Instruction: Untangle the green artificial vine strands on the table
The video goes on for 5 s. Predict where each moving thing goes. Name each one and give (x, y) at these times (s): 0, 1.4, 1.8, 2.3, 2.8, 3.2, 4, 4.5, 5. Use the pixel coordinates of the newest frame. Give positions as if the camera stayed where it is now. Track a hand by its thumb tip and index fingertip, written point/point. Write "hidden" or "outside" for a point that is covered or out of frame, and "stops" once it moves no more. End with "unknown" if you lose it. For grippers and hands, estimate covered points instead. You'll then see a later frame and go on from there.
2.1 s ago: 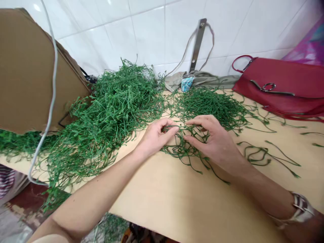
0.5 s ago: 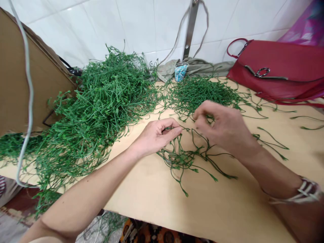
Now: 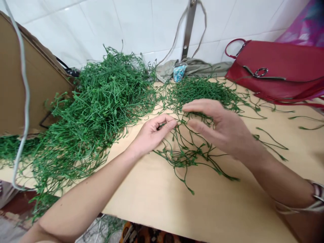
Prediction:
left hand: (176, 122)/(176, 129) (177, 122)/(172, 131) (172, 117)/(172, 127) (177, 123)/(177, 126) (183, 131)/(181, 132) (183, 128)/(177, 135) (179, 124)/(180, 130) (179, 126)/(177, 135) (180, 128)/(177, 137)
right hand: (187, 120)/(182, 115) (235, 93)/(230, 84) (180, 123)/(177, 118) (185, 126)/(183, 125) (188, 126)/(183, 127) (188, 123)/(186, 124) (185, 124)/(183, 116) (185, 130)/(184, 131) (189, 125)/(186, 132)

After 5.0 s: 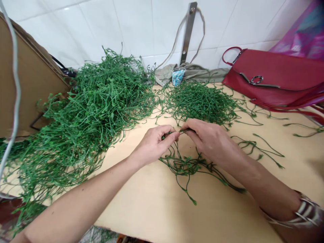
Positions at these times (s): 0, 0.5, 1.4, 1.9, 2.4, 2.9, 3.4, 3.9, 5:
small tangled bunch of green vine strands: (186, 161) (188, 163) (184, 159) (182, 159) (183, 159) (180, 154) (176, 153) (173, 154) (177, 155)
left hand: (179, 133)/(175, 143) (175, 127)/(179, 135) (176, 123)/(174, 125) (173, 120)/(170, 124) (175, 120)/(171, 127) (174, 127)/(178, 122) (174, 127)/(173, 132) (171, 128)/(170, 133) (180, 131)/(176, 130)
right hand: (188, 131)/(185, 138) (220, 103)/(214, 103) (182, 129)/(179, 136) (184, 123)/(181, 116) (182, 127)/(179, 130) (186, 124)/(184, 127) (175, 131)/(175, 134) (180, 130)/(188, 142) (181, 128)/(175, 129)

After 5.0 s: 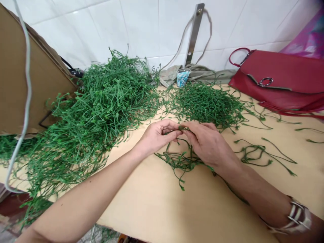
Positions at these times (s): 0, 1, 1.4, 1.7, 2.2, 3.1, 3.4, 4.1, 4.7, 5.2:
small tangled bunch of green vine strands: (181, 157) (186, 159) (192, 160) (191, 154) (190, 162) (194, 161) (197, 162) (199, 166) (205, 168) (203, 168)
left hand: (185, 133)/(180, 131) (183, 133)/(181, 137) (180, 127)/(183, 130) (181, 128)/(181, 133) (181, 131)/(179, 136) (178, 123)/(177, 132) (178, 127)/(177, 132) (181, 130)/(177, 135) (188, 129)/(182, 135) (181, 122)/(177, 130)
right hand: (186, 130)/(179, 130) (190, 126)/(191, 133) (197, 120)/(200, 127) (200, 116)/(203, 121) (241, 100)/(246, 105) (195, 123)/(187, 123) (192, 118)/(192, 113) (192, 129)/(189, 124) (197, 124)/(197, 119) (250, 93)/(257, 83)

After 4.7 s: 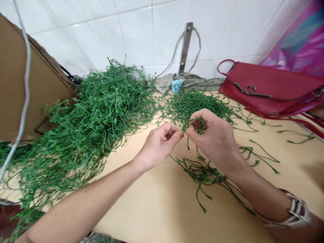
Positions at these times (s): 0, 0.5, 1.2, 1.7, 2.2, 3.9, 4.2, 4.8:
small tangled bunch of green vine strands: (200, 170) (198, 170) (193, 174) (191, 179) (192, 183) hidden (186, 167) (181, 156)
left hand: (182, 133)/(178, 139) (176, 126)/(173, 134) (179, 127)/(174, 141) (180, 129)/(172, 146) (180, 131)/(173, 148) (163, 123)/(165, 129) (160, 115)/(167, 122) (152, 107)/(156, 103)
right hand: (191, 128)/(191, 124) (235, 100)/(240, 92) (184, 131)/(184, 132) (182, 133)/(183, 143) (180, 136)/(184, 146) unknown

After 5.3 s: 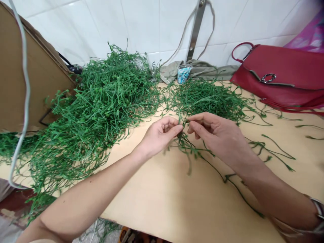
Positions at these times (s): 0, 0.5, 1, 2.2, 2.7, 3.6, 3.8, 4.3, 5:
small tangled bunch of green vine strands: (185, 140) (183, 142) (173, 144) (180, 137) (178, 148) (173, 167) (158, 175) (178, 146) (183, 131)
left hand: (186, 126)/(179, 129) (186, 127)/(178, 130) (183, 125)/(179, 131) (182, 120)/(177, 127) (179, 114)/(183, 123) (196, 131)/(180, 147) (192, 130)/(174, 152) (162, 109)/(173, 109) (182, 117)/(188, 118)
right hand: (190, 124)/(186, 126) (189, 121)/(186, 125) (196, 127)/(191, 127) (192, 119)/(186, 124) (181, 131)/(176, 137) (176, 153)/(183, 166) (176, 165)/(189, 183) (225, 102)/(223, 96) (180, 132)/(185, 131)

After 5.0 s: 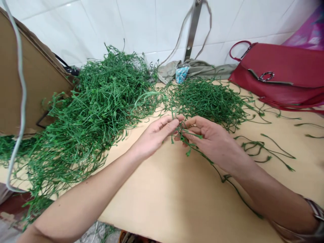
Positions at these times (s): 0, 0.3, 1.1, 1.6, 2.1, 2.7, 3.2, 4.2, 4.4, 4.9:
small tangled bunch of green vine strands: (181, 132) (180, 132) (184, 143) (181, 143) (161, 138) (179, 144) (181, 148) (164, 149) (162, 135) (179, 122)
left hand: (179, 118)/(185, 118) (183, 127)/(182, 123) (184, 131)/(175, 133) (185, 130)/(183, 140) (174, 118)/(165, 132) (181, 131)/(180, 136) (182, 137)/(179, 136) (186, 125)/(169, 141) (174, 113)/(165, 131) (180, 126)/(175, 130)
right hand: (177, 133)/(182, 132) (178, 129)/(183, 133) (183, 133)/(182, 134) (190, 134)/(186, 140) (196, 135)/(198, 144) (180, 129)/(181, 134) (186, 135)/(188, 138) (179, 138)/(190, 155) (196, 121)/(204, 140) (193, 121)/(192, 121)

